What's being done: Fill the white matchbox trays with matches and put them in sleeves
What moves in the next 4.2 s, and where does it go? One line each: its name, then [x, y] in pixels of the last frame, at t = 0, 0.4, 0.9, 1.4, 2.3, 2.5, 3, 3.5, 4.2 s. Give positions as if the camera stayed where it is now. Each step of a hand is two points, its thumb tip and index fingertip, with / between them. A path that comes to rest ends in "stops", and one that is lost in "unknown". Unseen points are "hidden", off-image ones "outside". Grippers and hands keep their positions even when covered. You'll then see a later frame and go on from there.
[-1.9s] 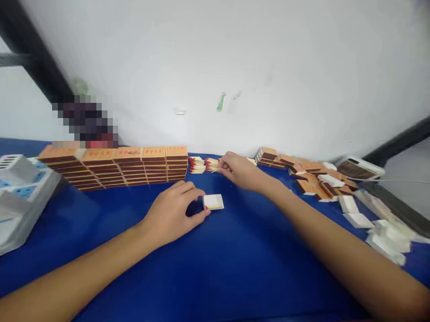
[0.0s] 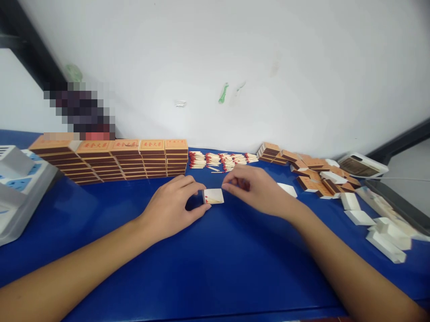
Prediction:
red-tipped match: hidden [215, 173] [219, 174] [214, 196] [215, 198] [214, 199] [213, 200] hidden hidden
red-tipped match: [215, 170] [215, 170] [215, 170] [215, 170] [215, 170] [215, 170] [215, 170] [213, 169] [212, 195]
right hand: [225, 185]/[225, 189] [217, 173]/[217, 175] [223, 177]/[219, 176] [216, 192]/[217, 193] [221, 192]/[220, 196] [218, 197]/[217, 199] [216, 197]/[216, 200] [213, 170]/[217, 172] [216, 196]/[219, 200]

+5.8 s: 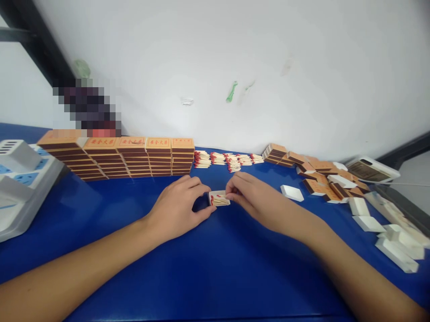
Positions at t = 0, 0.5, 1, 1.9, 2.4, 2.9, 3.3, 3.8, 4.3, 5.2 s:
red-tipped match: hidden hidden hidden [237, 171] [228, 185] hidden hidden hidden hidden hidden
red-tipped match: hidden hidden hidden hidden hidden hidden [237, 176] [221, 198] hidden hidden
right hand: [231, 192]/[230, 198] [226, 196]/[225, 201] [224, 197]/[224, 201] [240, 173]/[239, 173] [231, 183]/[232, 188] [240, 174]/[238, 173] [239, 174]/[240, 178] [227, 192]/[226, 195] [241, 175]/[241, 178] [240, 170]/[241, 173]

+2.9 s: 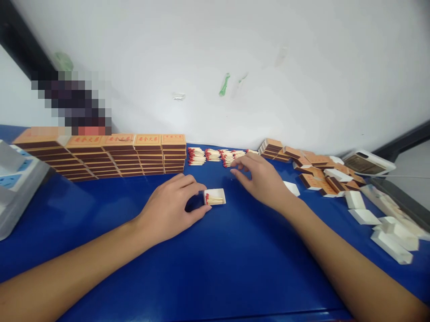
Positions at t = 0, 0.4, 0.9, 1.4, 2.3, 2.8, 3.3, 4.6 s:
red-tipped match: hidden [232, 173] [215, 196] hidden hidden hidden hidden hidden
red-tipped match: hidden hidden hidden hidden [232, 169] [215, 195] hidden hidden
right hand: [235, 171]/[233, 170] [234, 171]/[235, 175] [222, 190]/[220, 193] [236, 172]/[237, 175] [236, 167]/[237, 169] [222, 194]/[223, 198] [232, 173]/[235, 177] [232, 166]/[229, 165]

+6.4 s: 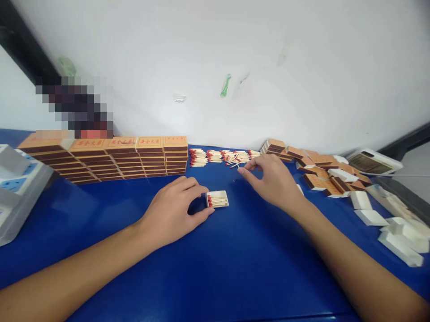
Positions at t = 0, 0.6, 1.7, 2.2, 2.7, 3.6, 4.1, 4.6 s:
red-tipped match: hidden [248, 166] [216, 197] hidden hidden hidden hidden hidden
red-tipped match: hidden [246, 171] [246, 171] [247, 172] [235, 178] hidden hidden hidden
red-tipped match: hidden hidden hidden hidden hidden [235, 162] [233, 168] [217, 196]
right hand: [241, 169]/[247, 172] [253, 167]/[255, 172] [220, 198]/[219, 201] [244, 172]/[243, 172] [233, 177]/[234, 182] [236, 164]/[236, 165] [241, 166]/[241, 170] [223, 191]/[219, 197]

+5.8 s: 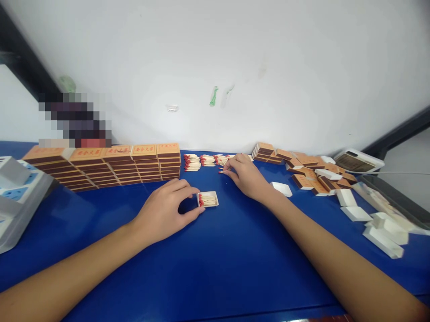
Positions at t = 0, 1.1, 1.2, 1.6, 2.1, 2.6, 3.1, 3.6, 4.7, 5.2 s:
red-tipped match: [224, 171] [209, 197] hidden hidden hidden hidden hidden hidden hidden hidden
red-tipped match: hidden hidden hidden [224, 174] [207, 197] [208, 197] [208, 198] hidden hidden hidden
right hand: [226, 170]/[224, 173] [213, 193]/[211, 196] [221, 184]/[220, 188] [229, 174]/[230, 176] [211, 198]/[212, 202] [215, 193]/[213, 194] [213, 194]/[211, 199] [227, 169]/[230, 170] [229, 167]/[226, 165] [228, 171]/[229, 173]

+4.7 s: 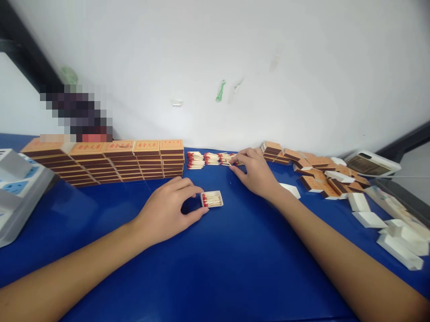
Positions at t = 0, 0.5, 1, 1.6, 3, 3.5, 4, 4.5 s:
red-tipped match: [230, 165] [228, 169] [235, 185] [228, 186] hidden hidden hidden hidden
right hand: [233, 165]/[230, 164] [233, 169]/[234, 172] [240, 185]/[243, 185] [233, 186]/[236, 191] [222, 190]/[220, 194] [230, 181]/[232, 185] [229, 179]/[228, 183] [232, 168]/[234, 171]

